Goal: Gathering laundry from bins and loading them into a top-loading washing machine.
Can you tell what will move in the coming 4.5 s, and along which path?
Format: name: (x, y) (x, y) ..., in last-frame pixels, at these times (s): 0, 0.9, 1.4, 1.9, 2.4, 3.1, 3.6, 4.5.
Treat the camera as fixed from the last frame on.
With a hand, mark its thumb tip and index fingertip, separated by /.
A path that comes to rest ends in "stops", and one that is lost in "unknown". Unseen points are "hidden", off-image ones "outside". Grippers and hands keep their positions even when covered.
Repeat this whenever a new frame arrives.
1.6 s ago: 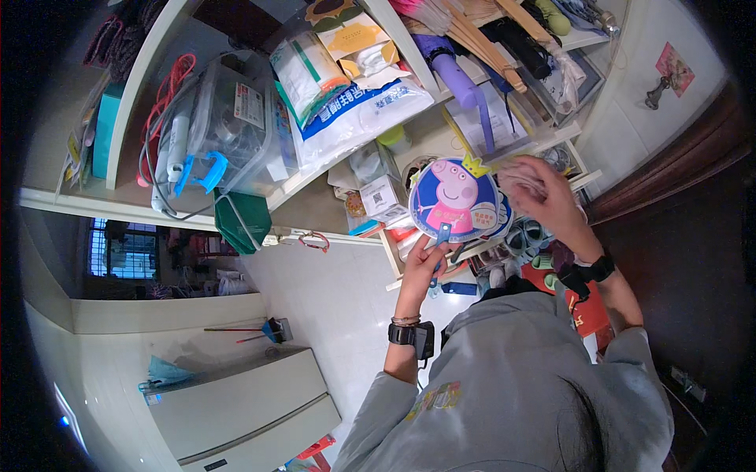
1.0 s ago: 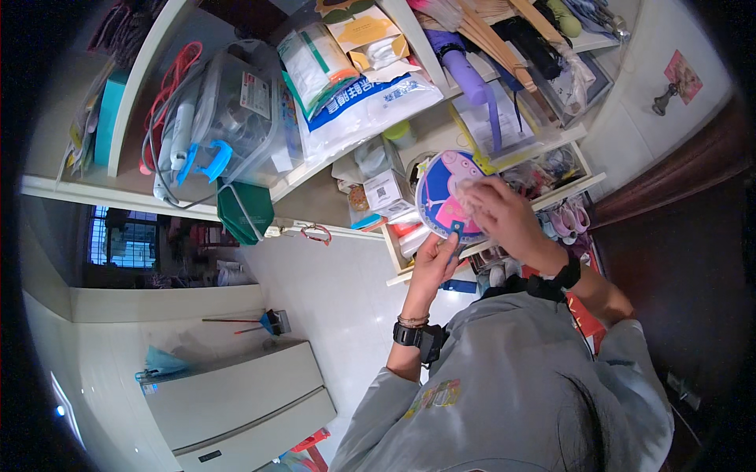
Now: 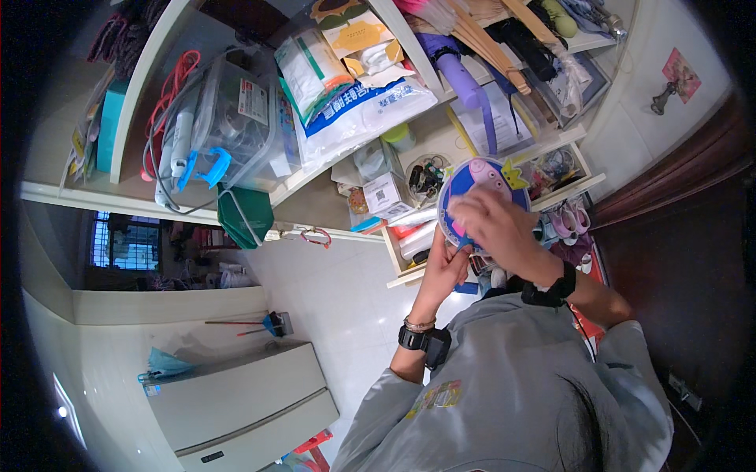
Peppa Pig hand fan: (480, 198) (479, 205) (467, 215) (461, 212) (451, 194) (448, 191) (440, 188) (449, 203)
pink cleaning cloth: (468, 212) (444, 231) (484, 197) (485, 181) (474, 221) (478, 206) (483, 206) (493, 194)
left hand: (469, 248)/(450, 213) (457, 254)/(445, 223) (458, 256)/(451, 237) (447, 256)/(438, 233) (447, 244)/(429, 218) (447, 240)/(428, 215) (440, 240)/(422, 220) (437, 252)/(431, 234)
right hand: (473, 222)/(460, 205) (451, 248)/(435, 241) (487, 198)/(488, 176) (488, 188)/(485, 172) (468, 246)/(454, 234) (479, 226)/(479, 208) (490, 218)/(483, 203) (490, 202)/(489, 185)

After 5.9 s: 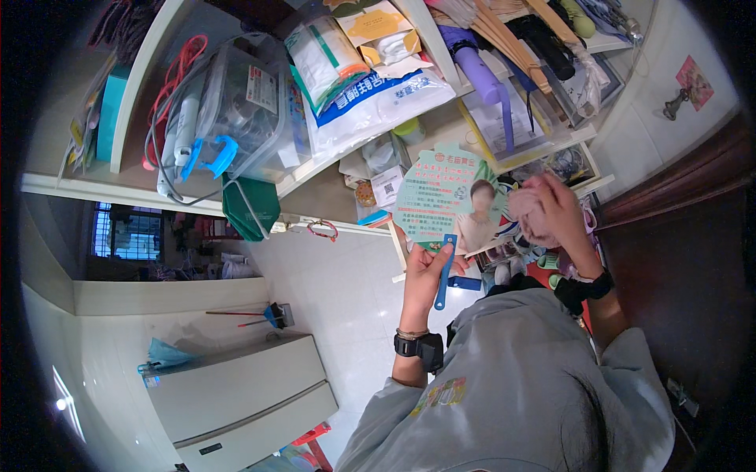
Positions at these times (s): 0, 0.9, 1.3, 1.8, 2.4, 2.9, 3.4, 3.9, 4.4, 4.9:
Peppa Pig hand fan: (449, 198) (468, 208) (479, 195) (493, 199) (495, 199) (473, 215) (473, 212) (461, 199) (458, 197) (438, 192)
pink cleaning cloth: (532, 215) (506, 195) (463, 235) (462, 228) (462, 224) (512, 194) (511, 194) (485, 229) (476, 237) (470, 243)
left hand: (451, 246)/(450, 236) (466, 249)/(465, 242) (470, 247)/(467, 235) (480, 254)/(480, 244) (478, 258)/(478, 249) (463, 256)/(464, 252) (462, 253)/(462, 250) (458, 244)/(458, 239) (455, 245)/(454, 240) (440, 235)/(435, 227)
right hand: (534, 183)/(531, 182) (509, 197)/(505, 177) (472, 249)/(461, 240) (472, 247)/(464, 232) (468, 243)/(460, 226) (512, 193)/(512, 177) (513, 194)/(512, 174) (498, 237)/(488, 223) (483, 241)/(479, 223) (481, 252)/(470, 239)

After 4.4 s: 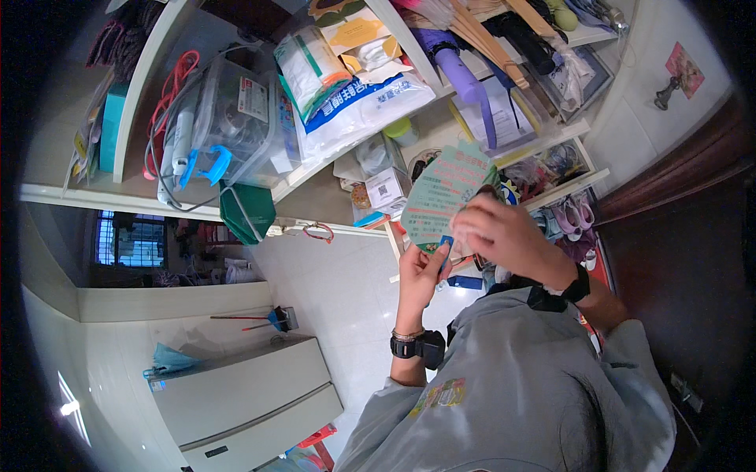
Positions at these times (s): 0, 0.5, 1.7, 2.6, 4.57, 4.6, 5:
Peppa Pig hand fan: (446, 196) (425, 191) (453, 213) (496, 204) stops
pink cleaning cloth: (464, 235) (458, 241) (547, 188) (605, 258) (599, 262) (599, 262) (594, 256)
left hand: (445, 243)/(444, 238) (429, 234)/(424, 226) (446, 250)/(445, 235) (473, 237)/(464, 219) (474, 234)/(467, 228) (474, 235)/(466, 229) (470, 200)/(464, 189)
right hand: (471, 239)/(466, 221) (469, 250)/(458, 237) (553, 190)/(553, 174) (614, 248)/(615, 236) (604, 256)/(607, 243) (603, 255)/(605, 242) (598, 249)/(600, 236)

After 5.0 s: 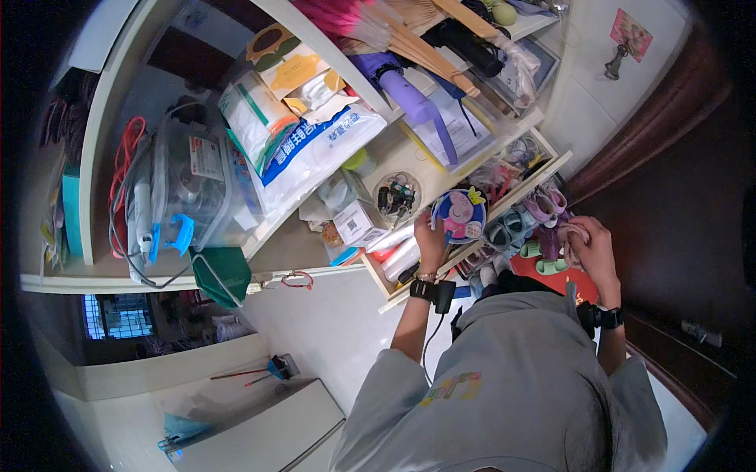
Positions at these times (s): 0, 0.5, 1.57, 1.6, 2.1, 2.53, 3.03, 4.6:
pink cleaning cloth: (574, 241) (585, 247) (578, 242) (579, 241) (539, 222) (480, 180) (489, 179) (659, 296)
white manual in clear plastic bag: (454, 130) (454, 130) (440, 166) (440, 167) (413, 244) (414, 276) (422, 270) (450, 238)
yellow plastic container: (469, 157) (469, 157) (469, 157) (469, 157) (469, 157) (469, 157) (457, 133) (624, 195)
left hand: (438, 216)/(429, 207) (449, 173)/(455, 178) (429, 197)/(426, 186) (427, 198)/(424, 187) (398, 279)/(394, 269) (402, 311)/(400, 301) (407, 305)/(406, 295) (439, 261)/(437, 250)
right hand: (576, 233)/(575, 220) (589, 237)/(587, 224) (584, 233)/(582, 222) (586, 232)/(583, 221) (528, 210)/(526, 208) (467, 149)/(465, 163) (481, 147)/(477, 157) (669, 257)/(663, 252)

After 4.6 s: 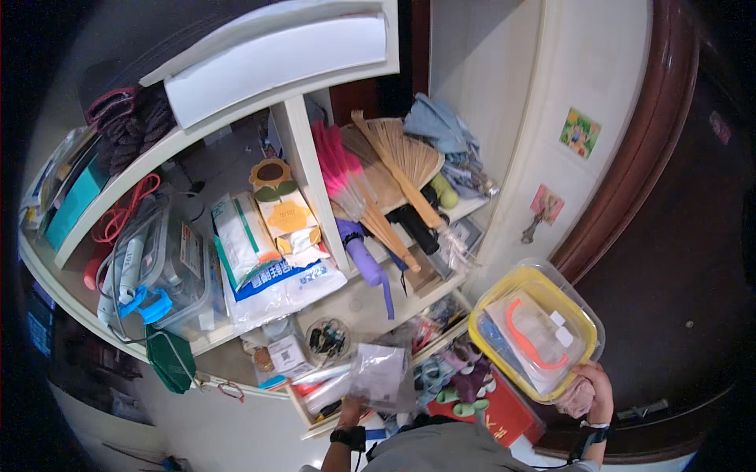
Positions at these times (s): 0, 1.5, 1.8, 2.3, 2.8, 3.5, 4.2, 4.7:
pink cleaning cloth: (576, 395) outside outside outside (540, 59) (515, 350) (599, 310) outside
white manual in clear plastic bag: (382, 376) (388, 370) (389, 371) (385, 372) (381, 376) (406, 378) (494, 251) hidden
yellow plastic container: (535, 332) outside outside outside outside stops
left hand: (367, 396)/(365, 386) (384, 384)/(383, 376) (382, 385)/(382, 376) (374, 384)/(375, 375) (363, 389)/(361, 375) (339, 407)/(344, 392) (352, 379)/(369, 355) (367, 375)/(387, 358)

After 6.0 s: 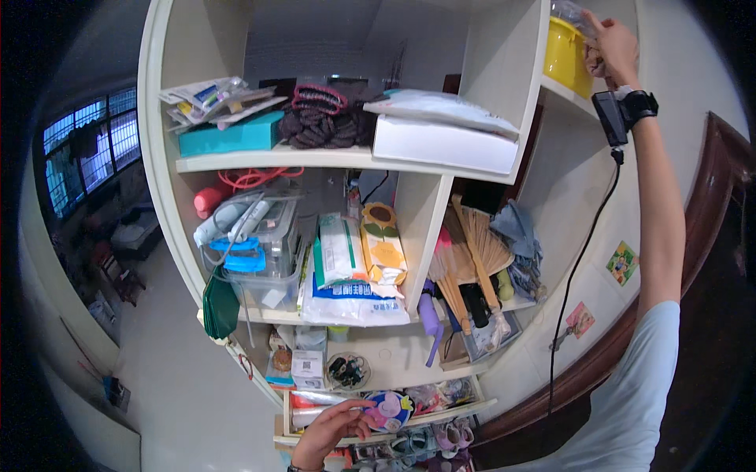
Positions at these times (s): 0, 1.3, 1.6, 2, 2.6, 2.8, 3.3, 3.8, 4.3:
Peppa Pig hand fan: (386, 411) (386, 411) (385, 409) (388, 410) (371, 422) (342, 433) (319, 450) (325, 444) (353, 423)
pink cleaning cloth: (595, 57) (504, 468) (493, 469) (483, 461) (467, 445) (438, 409) (411, 374) (427, 368) (420, 376)
left hand: (355, 409)/(371, 403) (363, 431)/(360, 425) (362, 430)/(358, 426) (369, 431)/(364, 425) (356, 448)/(348, 444) (332, 468)/(324, 466) outside outside (338, 464)/(329, 461)
right hand: (584, 16)/(605, 24) (524, 451)/(515, 449) (509, 450)/(498, 449) (498, 442)/(488, 442) (467, 446)/(468, 431) (440, 407)/(435, 392) (402, 374)/(400, 364) (423, 366)/(419, 359) (417, 375)/(414, 367)

